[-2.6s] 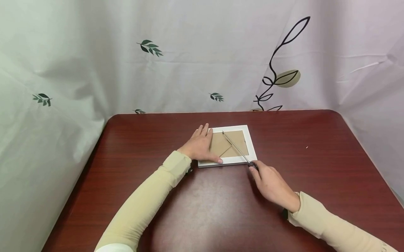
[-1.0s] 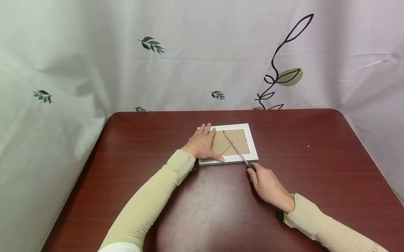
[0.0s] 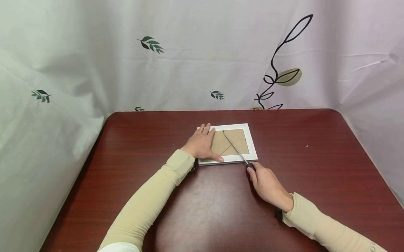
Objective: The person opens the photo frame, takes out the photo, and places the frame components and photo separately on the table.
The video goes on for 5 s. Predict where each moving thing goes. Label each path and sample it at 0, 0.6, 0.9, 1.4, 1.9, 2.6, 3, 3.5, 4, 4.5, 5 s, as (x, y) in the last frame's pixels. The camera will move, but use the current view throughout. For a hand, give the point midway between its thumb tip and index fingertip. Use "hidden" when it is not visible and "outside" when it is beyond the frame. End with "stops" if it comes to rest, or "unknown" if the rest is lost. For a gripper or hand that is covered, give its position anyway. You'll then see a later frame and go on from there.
black and yellow screwdriver: (246, 161) (246, 161) (246, 160) (246, 160) (245, 160) (244, 158) (245, 158) (246, 151) (262, 149) (288, 147) (312, 151)
right hand: (247, 171) (248, 170) (248, 170) (248, 169) (248, 168) (248, 167) (247, 166) (248, 159) (266, 154) (293, 153) (319, 160)

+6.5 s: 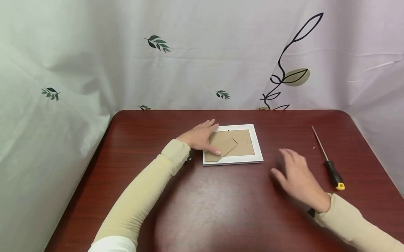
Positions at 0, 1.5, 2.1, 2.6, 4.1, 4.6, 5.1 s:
left hand: (217, 139) (205, 150) (205, 159) (209, 167) (220, 173) (202, 169) (206, 170)
right hand: (277, 160) (251, 154) (250, 149) (248, 144) (236, 129) (236, 120) (233, 123)

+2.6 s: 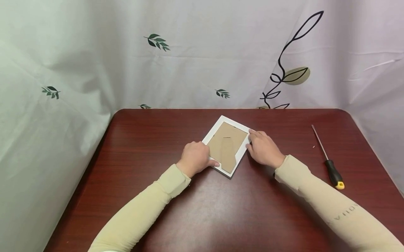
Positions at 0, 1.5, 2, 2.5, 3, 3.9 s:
wooden photo frame: (227, 145) (226, 145) (225, 145) (225, 145) (226, 142) (222, 132)
brown backing board with stand: (227, 144) (226, 144) (225, 145) (225, 145) (226, 142) (222, 132)
left hand: (208, 165) (219, 172) (202, 168) (206, 169) (205, 163) (199, 136)
right hand: (248, 143) (236, 128) (235, 119) (233, 122) (234, 120) (236, 117)

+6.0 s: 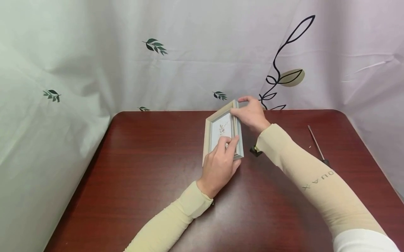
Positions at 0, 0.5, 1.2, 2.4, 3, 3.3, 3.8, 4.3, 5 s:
wooden photo frame: (222, 134) (228, 136) (231, 136) (231, 141) (231, 141) (230, 141) (231, 142) (231, 142) (219, 139)
photo of a potted plant: (222, 131) (229, 136) (231, 136) (232, 140) (232, 141) (231, 142) (231, 144) (236, 143) (236, 143)
left hand: (239, 148) (215, 123) (214, 137) (213, 145) (213, 147) (213, 146) (214, 146) (213, 145) (201, 142)
right hand: (234, 105) (241, 108) (246, 115) (240, 141) (240, 143) (239, 144) (240, 145) (241, 142) (234, 133)

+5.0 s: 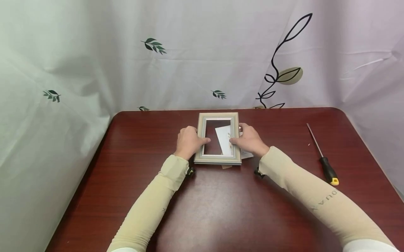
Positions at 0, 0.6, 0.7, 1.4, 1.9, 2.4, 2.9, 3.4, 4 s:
wooden photo frame: (218, 138) (190, 137) (185, 137) (169, 140) stops
left hand: (200, 140) (172, 138) (168, 138) (151, 143) (152, 144) (151, 143) (165, 125) (204, 133) (224, 146)
right hand: (233, 131) (204, 134) (200, 135) (182, 140) (180, 141) (185, 136) (217, 130) (236, 137) (229, 143)

